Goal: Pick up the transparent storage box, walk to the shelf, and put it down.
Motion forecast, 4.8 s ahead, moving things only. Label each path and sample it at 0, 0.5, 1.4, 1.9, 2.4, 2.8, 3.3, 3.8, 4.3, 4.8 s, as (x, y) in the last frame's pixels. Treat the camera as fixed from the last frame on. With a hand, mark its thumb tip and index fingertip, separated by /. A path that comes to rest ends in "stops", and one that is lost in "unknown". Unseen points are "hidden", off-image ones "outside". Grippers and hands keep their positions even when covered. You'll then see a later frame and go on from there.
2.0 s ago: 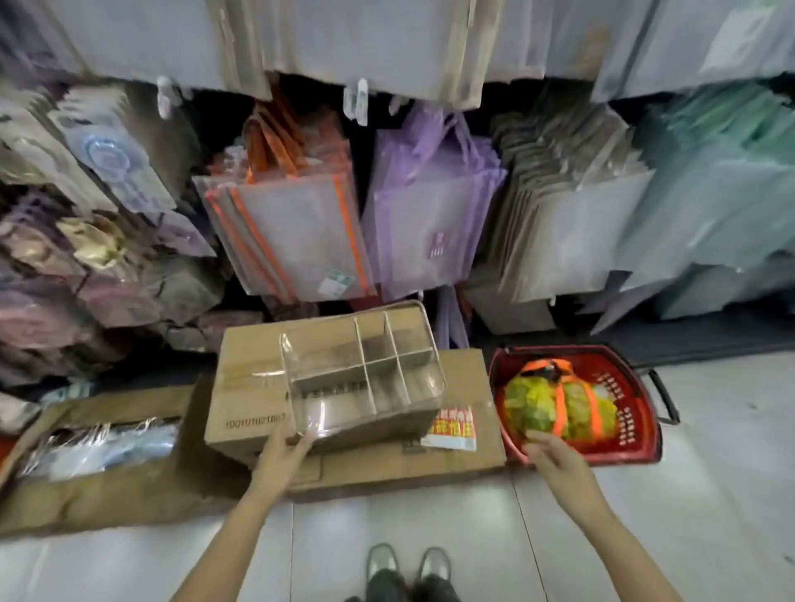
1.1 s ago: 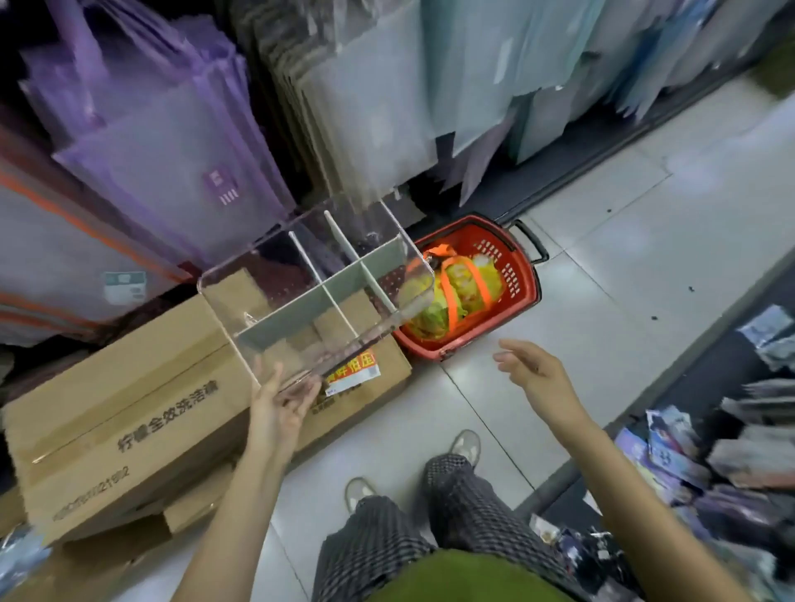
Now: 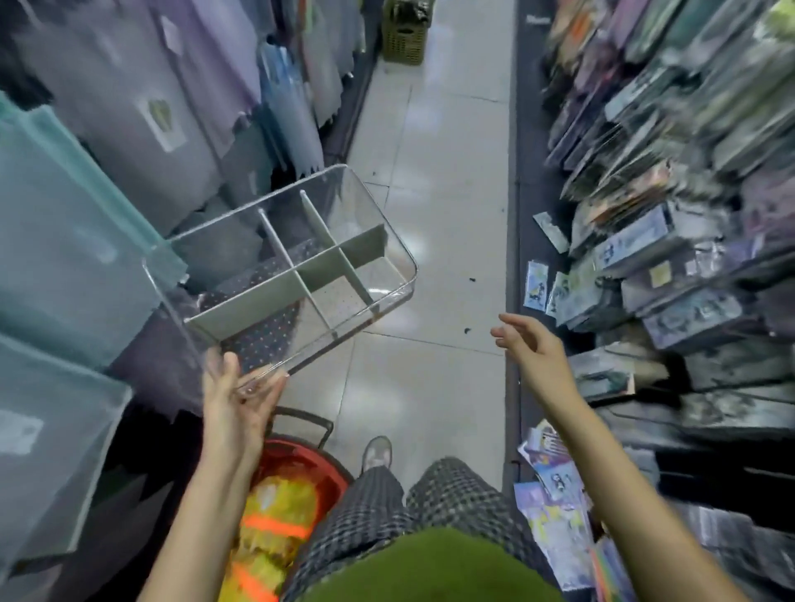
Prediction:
transparent storage box with dividers: (286, 276) (397, 86) outside outside outside outside outside outside outside outside
left hand: (232, 355)/(217, 347) (355, 145)/(335, 153) outside outside outside outside outside outside outside outside
right hand: (502, 327)/(496, 318) (544, 176)/(542, 168) outside outside outside outside outside outside outside outside

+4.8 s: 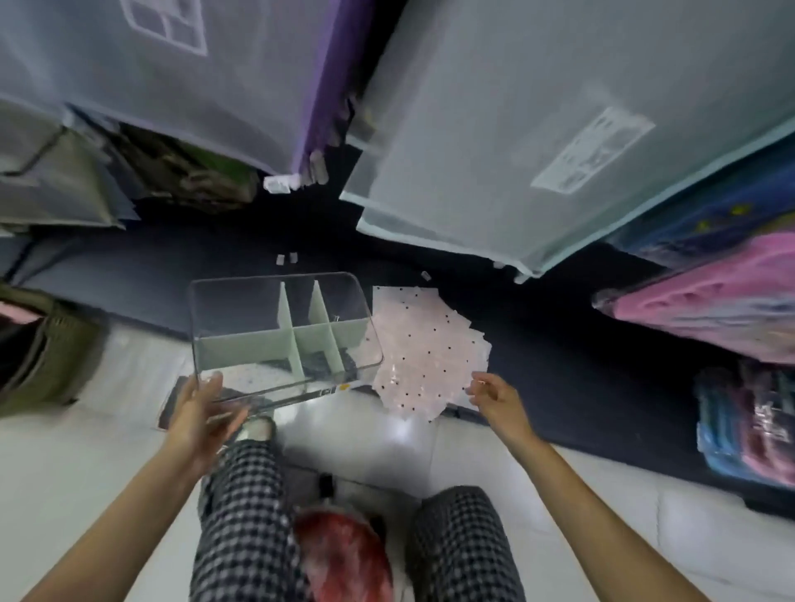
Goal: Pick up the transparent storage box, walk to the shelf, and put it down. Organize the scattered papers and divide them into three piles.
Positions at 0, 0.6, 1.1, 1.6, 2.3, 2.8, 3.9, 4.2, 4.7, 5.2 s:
transparent storage box with dividers: (286, 339) (308, 319) (276, 296) (268, 297) (272, 292) (280, 293) stops
large polka-dot plastic bag: hidden hidden hidden hidden (432, 318) (449, 353) (375, 375) (364, 353) (374, 363) (390, 371)
pile of polka-dot plastic bags: (422, 350) (422, 350) (422, 350) (422, 350) (476, 369) (508, 382) stops
left hand: (224, 377)/(226, 376) (254, 321)/(257, 328) (270, 351)/(252, 327) (303, 359)/(300, 334) (331, 351)/(318, 323) (379, 378)/(375, 356) (366, 332)/(370, 331) (375, 334)/(376, 321) (390, 365)/(379, 344) (387, 378)/(385, 356)
right hand: (470, 387)/(467, 380) (348, 341)/(350, 344) (302, 324)/(318, 317) (333, 365)/(335, 343) (427, 361)/(424, 346) (423, 385)/(429, 370) (382, 341)/(391, 350) (390, 312)/(387, 316) (452, 358)/(470, 340) (501, 383)/(514, 378)

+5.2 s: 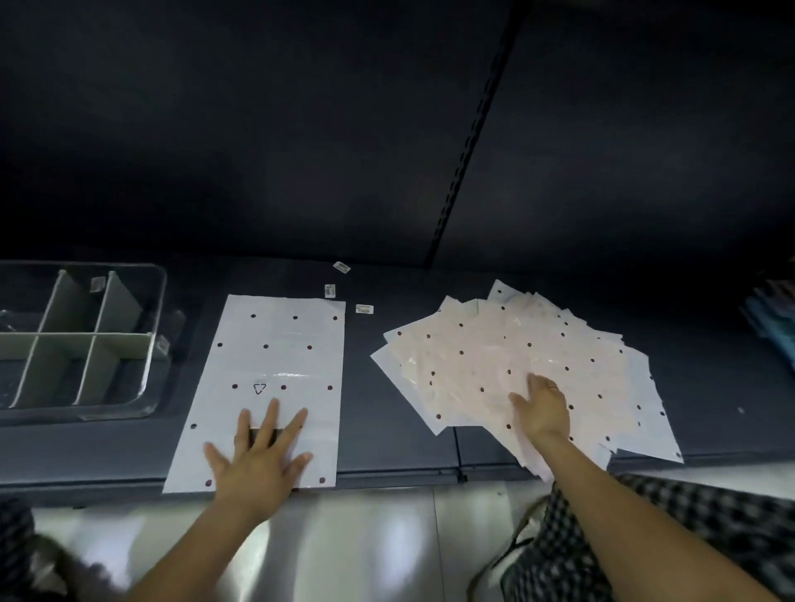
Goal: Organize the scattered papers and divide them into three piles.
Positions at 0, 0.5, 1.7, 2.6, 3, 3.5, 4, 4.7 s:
large polka-dot plastic bag: hidden (565, 387) (351, 433) (252, 380) stops
small polka-dot plastic bag: hidden hidden hidden hidden (453, 349) (463, 339) (390, 383) (392, 387)
left hand: (308, 445)/(295, 401) (296, 441)/(278, 397) (329, 411)/(340, 371) (295, 429)/(278, 383) (286, 432)/(261, 386) (306, 423)/(293, 373) (360, 424)/(355, 407) (346, 350)/(347, 330)
right hand: (515, 391)/(531, 378) (528, 406)/(536, 397) (402, 375)/(418, 357) (345, 353)/(348, 324) (446, 393)/(438, 368) (450, 377)/(445, 374) (378, 446)/(380, 446) (406, 362)/(409, 373)

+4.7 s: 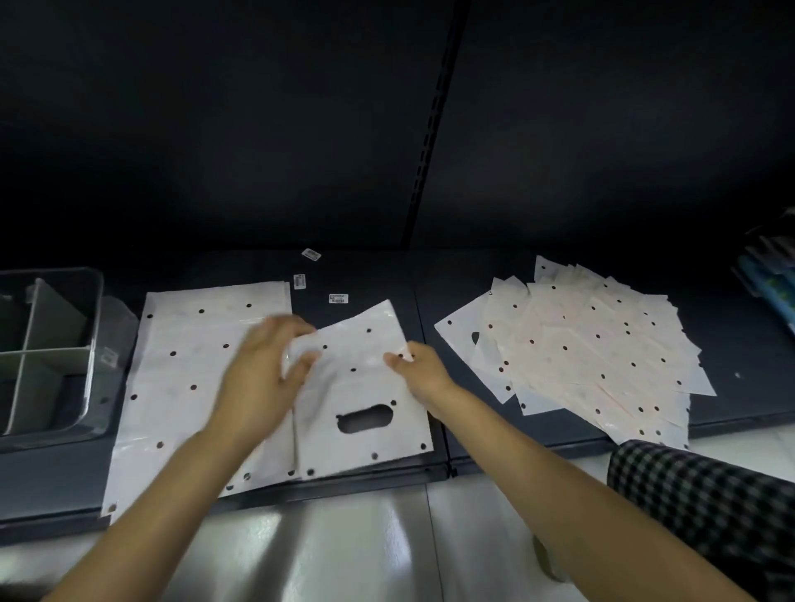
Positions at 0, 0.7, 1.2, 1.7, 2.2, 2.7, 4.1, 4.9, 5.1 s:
small polka-dot plastic bag: (360, 391) (367, 374) (365, 367) (365, 367) hidden hidden hidden hidden hidden
small polka-dot plastic bag: (478, 341) (481, 331) (488, 335) (388, 395) (370, 381) (361, 375) stops
large polka-dot plastic bag: hidden hidden hidden (507, 334) (507, 330) (426, 393) (224, 397) (204, 395) (207, 387)
pile of polka-dot plastic bags: (590, 351) (590, 351) (590, 351) (590, 351) (590, 351) (515, 380) (578, 357) stops
left hand: (312, 349)/(312, 327) (364, 458)/(365, 406) (365, 455)/(367, 409) (330, 399)/(352, 405) (331, 402)/(339, 384) (360, 402)/(375, 407) (179, 369)/(183, 341) (290, 443)/(282, 393) (302, 455)/(284, 399)
right hand: (385, 354)/(389, 365) (463, 345)/(455, 334) (462, 350)/(458, 343) (377, 409)/(381, 390) (480, 352)/(476, 356) (360, 416)/(351, 409) (263, 306)/(270, 312) (579, 391)/(596, 378) (589, 384)/(587, 388)

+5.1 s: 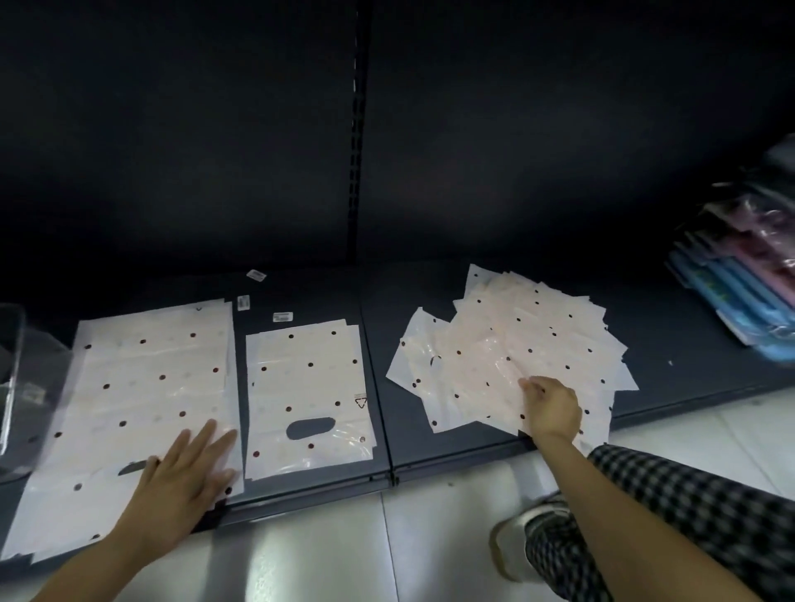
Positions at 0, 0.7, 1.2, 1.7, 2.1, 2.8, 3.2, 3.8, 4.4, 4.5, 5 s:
small polka-dot plastic bag: (522, 372) (351, 399) (303, 413) (309, 399) (311, 408) stops
large polka-dot plastic bag: hidden hidden hidden hidden (539, 362) (367, 387) (256, 388) (147, 417) stops
small polka-dot plastic bag: hidden hidden hidden hidden hidden hidden hidden hidden (535, 371) (529, 369) (310, 397)
left hand: (230, 474)/(224, 421) (361, 493)/(325, 378) (272, 385)/(267, 355) (309, 489)/(304, 420) (311, 492)/(301, 417) (285, 352)/(326, 367) (183, 375)/(188, 358) (71, 501)/(66, 496) (224, 497)/(220, 453) (230, 494)/(222, 447) (282, 397)/(275, 391)
right hand: (529, 382)/(529, 385) (360, 361)/(367, 365) (339, 367)/(344, 354) (404, 347)/(411, 325) (542, 378)/(547, 381) (326, 381)/(335, 391) (339, 417)/(311, 412) (279, 391)/(278, 362) (524, 385)/(528, 391) (521, 376)/(522, 384) (345, 394)/(339, 386)

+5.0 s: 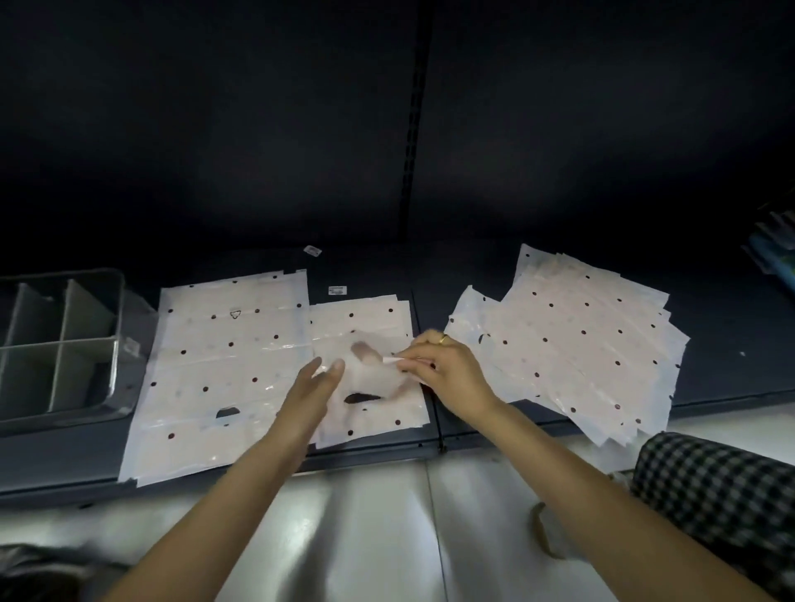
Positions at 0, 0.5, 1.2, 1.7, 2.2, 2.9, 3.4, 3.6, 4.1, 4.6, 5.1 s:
small polka-dot plastic bag: (363, 366) (312, 328) (360, 365) (388, 363) (383, 370) (369, 372) (358, 373) stops
large polka-dot plastic bag: hidden hidden hidden (586, 342) (585, 346) (358, 356) (233, 360) (230, 366) (219, 371) hidden hidden
large polka-dot plastic bag: hidden hidden hidden hidden hidden (577, 346) (580, 339) (579, 343) (402, 380) (225, 374) (223, 382)
large polka-dot plastic bag: hidden hidden hidden hidden hidden hidden hidden hidden (580, 345) (582, 346) (550, 354)
left hand: (342, 361)/(334, 357) (341, 340)/(344, 310) (351, 406)/(358, 397) (358, 402)/(375, 407) (357, 406)/(370, 425) (304, 375)/(291, 346) (180, 417)/(179, 396) (178, 412)/(170, 390) (350, 369)/(343, 362) (160, 416)/(157, 400) (306, 385)/(303, 372)
right hand: (399, 362)/(393, 355) (408, 309)/(401, 303) (511, 344)/(528, 320) (537, 361)/(560, 353) (546, 351)/(545, 349) (416, 358)/(420, 332) (533, 352)/(533, 352) (530, 345)/(526, 347) (352, 396)/(341, 388) (552, 365)/(556, 364) (489, 353)/(491, 371)

